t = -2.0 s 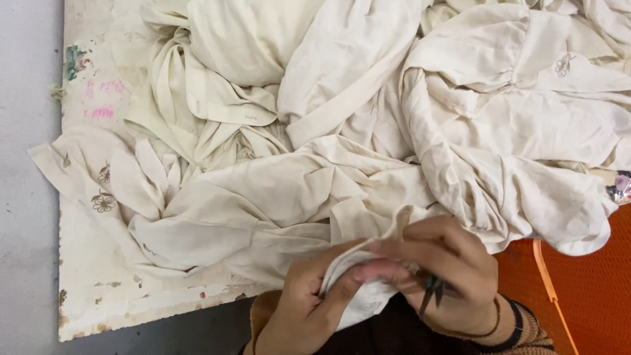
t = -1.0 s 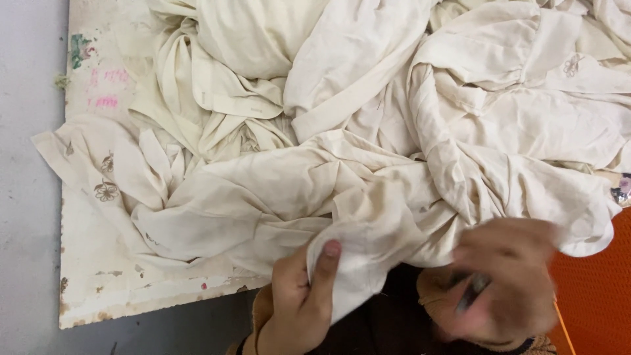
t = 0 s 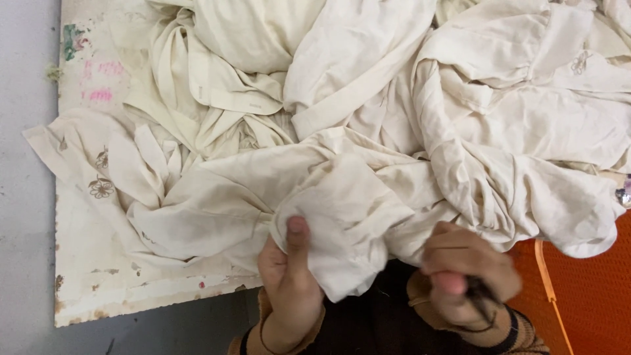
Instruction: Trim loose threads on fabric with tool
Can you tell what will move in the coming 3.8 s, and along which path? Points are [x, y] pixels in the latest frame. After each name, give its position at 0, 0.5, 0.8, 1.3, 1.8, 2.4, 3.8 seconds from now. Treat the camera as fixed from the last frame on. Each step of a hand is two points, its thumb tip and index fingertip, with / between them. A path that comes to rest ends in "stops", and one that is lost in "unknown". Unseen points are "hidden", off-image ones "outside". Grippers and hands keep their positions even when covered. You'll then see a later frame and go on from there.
cream embroidered blouse: [365, 182] [363, 183] [363, 183] [360, 183] [357, 184] [363, 185] [387, 185]
teal-handled thread snips: [478, 293] [429, 282] [411, 325] [495, 234] [436, 290] [517, 249] [378, 331]
left hand: [298, 224]/[313, 198] [311, 232]/[329, 225] [316, 239]/[330, 219] [270, 215]/[281, 196] [300, 225]/[307, 206] [310, 225]/[315, 200] [283, 227]/[297, 218]
right hand: [447, 279]/[424, 266] [394, 279]/[382, 274] [392, 302]/[382, 303] [465, 208]/[466, 207] [389, 300]/[376, 291] [503, 228]/[498, 226] [349, 296]/[344, 292]

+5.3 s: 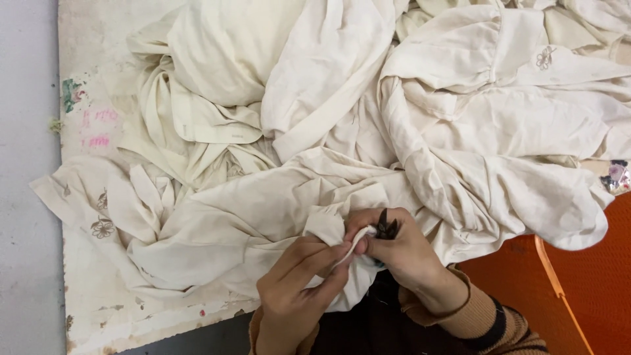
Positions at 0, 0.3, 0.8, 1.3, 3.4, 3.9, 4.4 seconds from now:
cream embroidered blouse: [360, 192] [355, 191] [357, 189] [358, 199] [341, 169] [341, 173] [328, 174]
teal-handled thread snips: [385, 231] [399, 270] [412, 235] [524, 141] [445, 230] [443, 215] [423, 221]
left hand: [347, 253]/[343, 247] [336, 256]/[341, 250] [292, 227]/[297, 223] [254, 255]/[239, 231] [302, 263]/[314, 262] [306, 241]/[303, 234] [280, 226]/[277, 204]
right hand: [347, 244]/[345, 241] [373, 254]/[354, 249] [382, 211]/[377, 206] [461, 137]/[495, 99] [428, 231]/[434, 194] [417, 225]/[439, 189] unknown

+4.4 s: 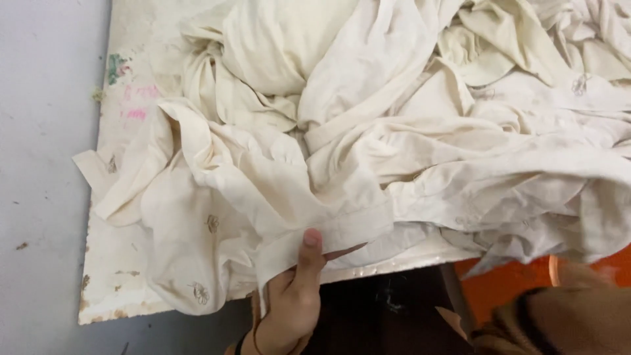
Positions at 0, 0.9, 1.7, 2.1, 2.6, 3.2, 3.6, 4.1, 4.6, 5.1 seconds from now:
cream embroidered blouse: [360, 187] [345, 205] [351, 202] [349, 202] [358, 204] [353, 209] [349, 209] [345, 209] [346, 212] [343, 214]
teal-handled thread snips: [449, 246] [400, 253] [390, 286] [471, 333] [425, 296] [409, 277] [418, 276] [420, 273] [455, 271] [440, 293]
left hand: [310, 233]/[304, 211] [323, 274]/[309, 254] [304, 273]/[268, 238] [307, 253]/[286, 216] [352, 280]/[333, 236] [350, 288]/[344, 280] [347, 285]/[339, 258] [342, 305]/[337, 268] [360, 276]/[347, 301] [350, 280]/[363, 270]

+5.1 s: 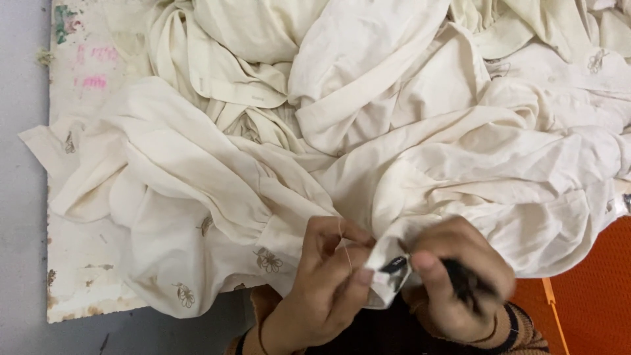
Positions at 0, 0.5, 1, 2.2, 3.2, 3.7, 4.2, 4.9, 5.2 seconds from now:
teal-handled thread snips: [466, 283] [439, 322] [442, 284] [448, 272] [436, 262] [431, 260] [444, 262] [455, 310] [455, 313]
left hand: [365, 267]/[376, 256] [378, 272]/[377, 263] [369, 277]/[374, 268] [345, 277]/[367, 267] [373, 272]/[372, 250] [376, 274]/[376, 250] [380, 273]/[379, 254] [382, 271]/[385, 255] [382, 272]/[391, 262]
right hand: [414, 256]/[408, 261] [391, 274]/[392, 259] [453, 298]/[439, 254] [403, 267]/[393, 254] [417, 264]/[419, 253] [408, 258]/[408, 253] [426, 272]/[423, 255] [400, 292]/[411, 269] [408, 287]/[404, 278]

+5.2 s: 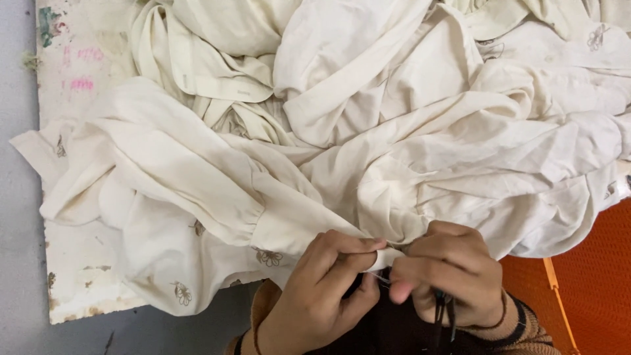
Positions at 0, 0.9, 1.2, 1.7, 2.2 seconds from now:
teal-handled thread snips: [444, 309] [453, 256] [471, 271] [531, 238] [578, 243]
left hand: [369, 269]/[377, 258] [368, 266]/[369, 255] [369, 271]/[370, 254] [314, 267]/[330, 282] [320, 256]/[327, 245]
right hand: [396, 283]/[393, 274] [421, 282]/[414, 263] [420, 283]/[426, 253] [499, 196]/[495, 205] [509, 212]/[511, 215]

